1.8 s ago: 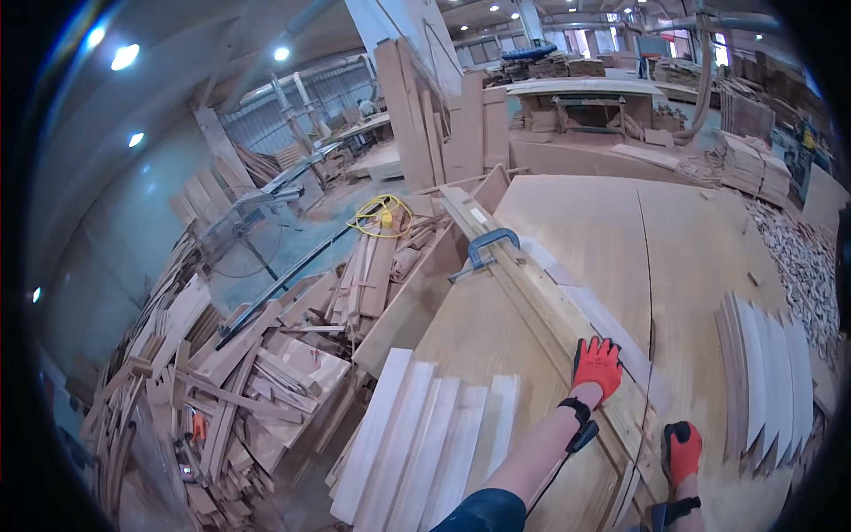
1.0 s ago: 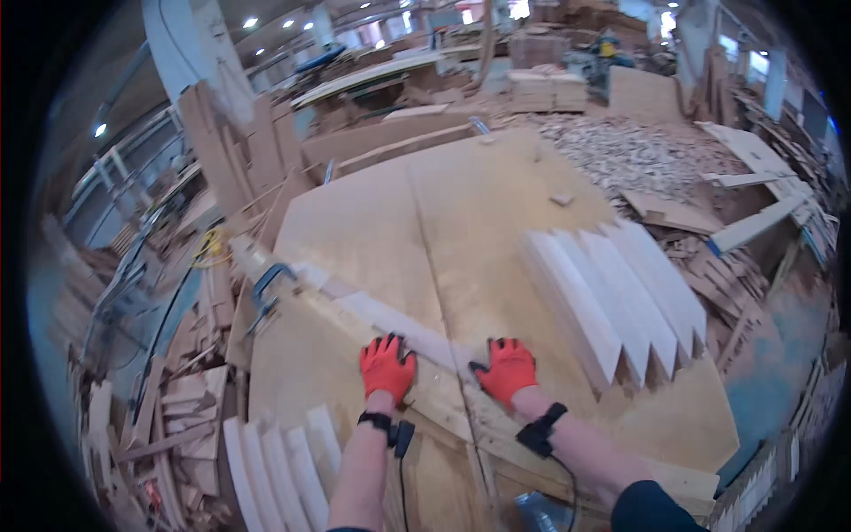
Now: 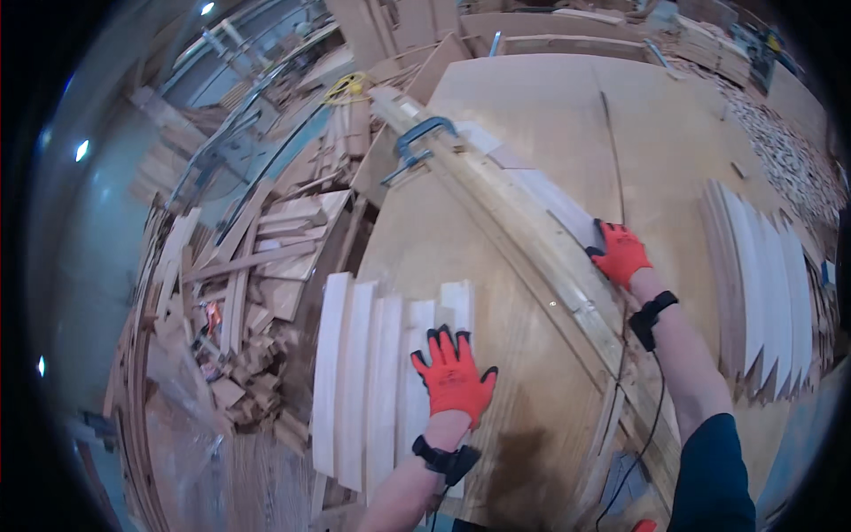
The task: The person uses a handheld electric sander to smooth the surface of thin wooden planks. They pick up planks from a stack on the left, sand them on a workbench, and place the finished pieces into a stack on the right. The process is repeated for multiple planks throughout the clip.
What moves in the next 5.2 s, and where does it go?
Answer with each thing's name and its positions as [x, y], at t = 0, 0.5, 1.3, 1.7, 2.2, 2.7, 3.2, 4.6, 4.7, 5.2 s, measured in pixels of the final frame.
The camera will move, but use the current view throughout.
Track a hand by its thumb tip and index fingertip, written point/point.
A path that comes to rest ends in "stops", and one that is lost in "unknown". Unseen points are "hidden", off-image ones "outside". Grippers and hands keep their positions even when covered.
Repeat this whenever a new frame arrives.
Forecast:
thin pale wooden plank: [561, 210] [611, 219] [743, 270] [771, 255] stops
thin pale wooden plank: [418, 379] [423, 360] [444, 346] [588, 345] [678, 324] [679, 328] [678, 304] [651, 139] [650, 139] [660, 165]
plywood saw sled with diagonal fence: [585, 253] [585, 253] [585, 253] [585, 253] [585, 253] [598, 266] [598, 252] [583, 118] [579, 117] [587, 131]
left hand: [491, 370]/[456, 332] [435, 380]/[407, 350] [428, 355]/[424, 318] [617, 388]/[647, 371] [525, 310]/[506, 282] [526, 306]/[504, 278] [528, 281]/[510, 256] [561, 138]/[542, 126] [560, 139]/[541, 127] [566, 167]/[547, 151]
right hand: [593, 253]/[601, 222] [628, 276]/[635, 247] [737, 317]/[754, 289] [639, 400]/[652, 357] [696, 395]/[711, 367] [659, 344]/[669, 319] [657, 322]/[664, 298] [661, 169]/[661, 152] [661, 169]/[661, 153] [667, 196]/[669, 179]

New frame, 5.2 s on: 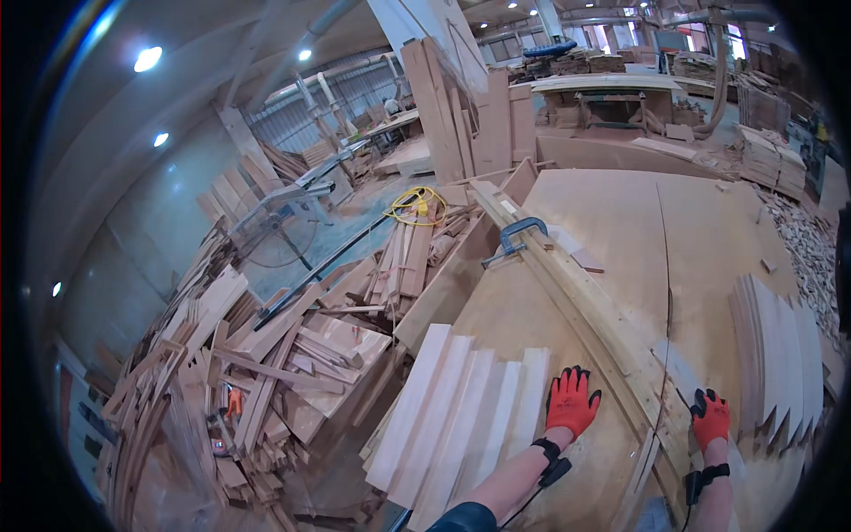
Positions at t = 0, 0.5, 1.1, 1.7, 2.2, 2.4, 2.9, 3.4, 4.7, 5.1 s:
thin pale wooden plank: [695, 396] [680, 463] outside outside [640, 496] [621, 465] [596, 429] [643, 468] [595, 363] [591, 349]
plywood saw sled with diagonal fence: [636, 332] [641, 431] [623, 483] [613, 489] [613, 489] [613, 489] [613, 489] [613, 489] [607, 394] [605, 376]
left hand: [597, 392]/[583, 369] [562, 473]/[551, 447] outside/[524, 508] outside/[526, 522] outside/[577, 510] [579, 523]/[588, 496] [595, 507]/[597, 474] [613, 493]/[622, 456] [584, 381]/[586, 361] [583, 367]/[585, 349]
right hand: [695, 417]/[704, 396] [682, 482]/[698, 464] [620, 478]/[638, 467] outside/[686, 526] outside/[652, 511] [621, 491]/[632, 469] [600, 437]/[610, 424] outside/[686, 526] [639, 462]/[642, 452] [639, 444]/[641, 435]

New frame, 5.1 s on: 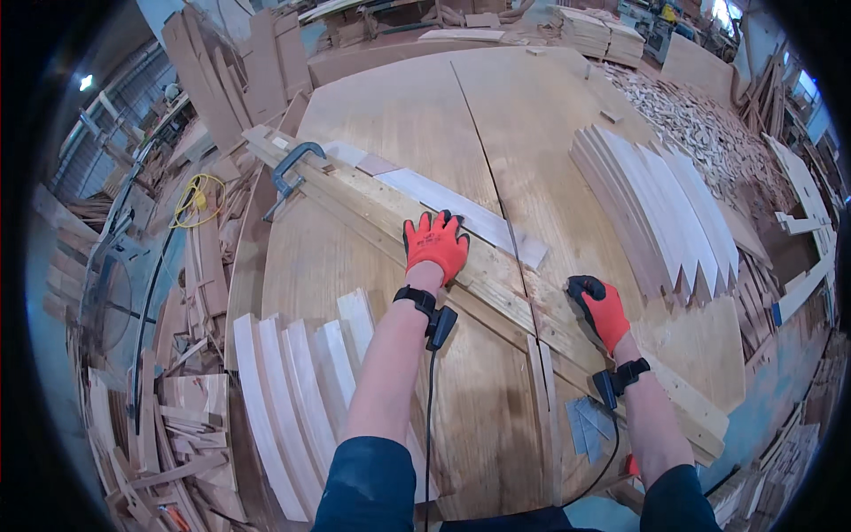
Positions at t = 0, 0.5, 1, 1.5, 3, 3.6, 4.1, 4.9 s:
thin pale wooden plank: [461, 214] [472, 226] [484, 239] [493, 309] [481, 314] [561, 334] [741, 319] [760, 339]
thin pale wooden plank: [367, 359] [367, 359] [367, 359] [367, 359] [416, 445] [431, 437] [504, 345] [525, 329]
plywood saw sled with diagonal fence: [495, 237] [501, 239] [525, 269] [531, 328] [532, 349] stops
right hand: [578, 293]/[573, 283] [584, 296]/[577, 287] [600, 330]/[598, 317] [580, 359]/[597, 337] [526, 353]/[533, 315] [600, 375]/[607, 339] [744, 370]/[752, 344] [627, 431]/[647, 381]

